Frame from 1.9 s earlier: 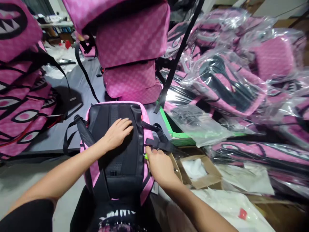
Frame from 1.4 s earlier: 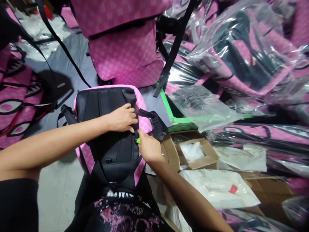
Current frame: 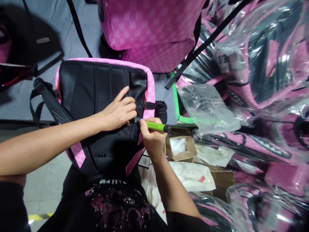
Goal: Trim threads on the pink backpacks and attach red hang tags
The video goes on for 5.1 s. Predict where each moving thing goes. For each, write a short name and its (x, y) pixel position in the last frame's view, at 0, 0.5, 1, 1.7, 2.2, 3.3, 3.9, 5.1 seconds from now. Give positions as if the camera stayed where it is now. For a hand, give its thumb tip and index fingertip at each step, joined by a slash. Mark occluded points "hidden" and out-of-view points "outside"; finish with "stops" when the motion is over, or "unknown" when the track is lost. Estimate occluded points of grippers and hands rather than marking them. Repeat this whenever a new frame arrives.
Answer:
pink backpack with black back panel: (106, 115) (104, 110) (106, 112) (105, 114) (105, 126) (121, 146) (123, 143) (117, 140)
lime green thread trimming pen: (154, 126) (153, 123) (155, 124) (151, 125) (178, 150) (150, 137) (137, 123) (137, 122)
left hand: (132, 119)/(129, 116) (133, 116)/(130, 116) (133, 115)/(131, 117) (133, 116)/(132, 115) (141, 135)/(133, 121) (120, 120)/(151, 87) (123, 108)/(135, 74) (125, 101)/(137, 75)
right hand: (142, 119)/(144, 124) (141, 118)/(143, 124) (141, 117)/(144, 123) (141, 118)/(143, 123) (160, 144)/(161, 123) (139, 132)/(140, 126) (134, 127)/(131, 122) (131, 122)/(128, 118)

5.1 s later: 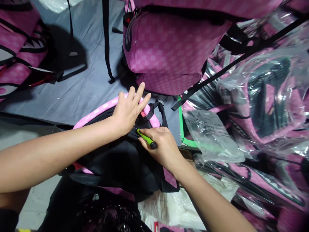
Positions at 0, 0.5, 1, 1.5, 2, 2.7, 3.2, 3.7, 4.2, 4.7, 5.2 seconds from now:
pink backpack with black back panel: (123, 153) (124, 154) (122, 152) (123, 151) (123, 152) (123, 166) (126, 166) (128, 165) (131, 164) (132, 157) (130, 156)
lime green thread trimming pen: (146, 139) (148, 138) (144, 133) (145, 135) (145, 136) (132, 145) (138, 147) (145, 151) (130, 142) (122, 135) (124, 136)
left hand: (137, 116)/(152, 96) (137, 119)/(157, 100) (136, 115)/(150, 96) (136, 114)/(149, 96) (135, 115)/(149, 97) (122, 129)/(134, 105) unknown
right hand: (140, 138)/(137, 133) (140, 136)/(138, 132) (138, 134)/(136, 129) (138, 133)/(136, 129) (138, 133)/(136, 130) (127, 145)/(126, 143) unknown

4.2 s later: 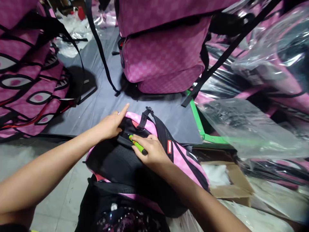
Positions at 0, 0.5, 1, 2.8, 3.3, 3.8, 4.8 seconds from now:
pink backpack with black back panel: (142, 166) (142, 159) (141, 159) hidden (139, 159) (130, 152) (127, 171)
lime green thread trimming pen: (138, 145) (130, 140) (131, 140) (129, 141) (129, 139) (167, 147) outside
clear plastic bag of small black parts: (244, 128) (244, 128) (244, 128) (244, 128) (244, 128) (244, 128) (213, 107)
right hand: (133, 145)/(129, 139) (128, 140)/(125, 134) (131, 142)/(124, 136) (123, 141)/(123, 132) (129, 141)/(125, 136) (163, 140)/(158, 135) outside

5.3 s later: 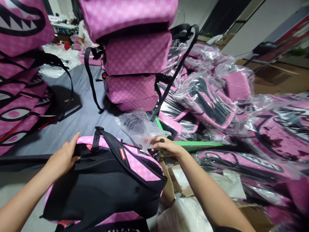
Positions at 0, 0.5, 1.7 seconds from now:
left hand: (78, 153)/(77, 135) (79, 153)/(78, 134) (89, 161)/(83, 142)
right hand: (153, 145)/(149, 145) (141, 132)/(136, 128) (104, 152)/(101, 153)

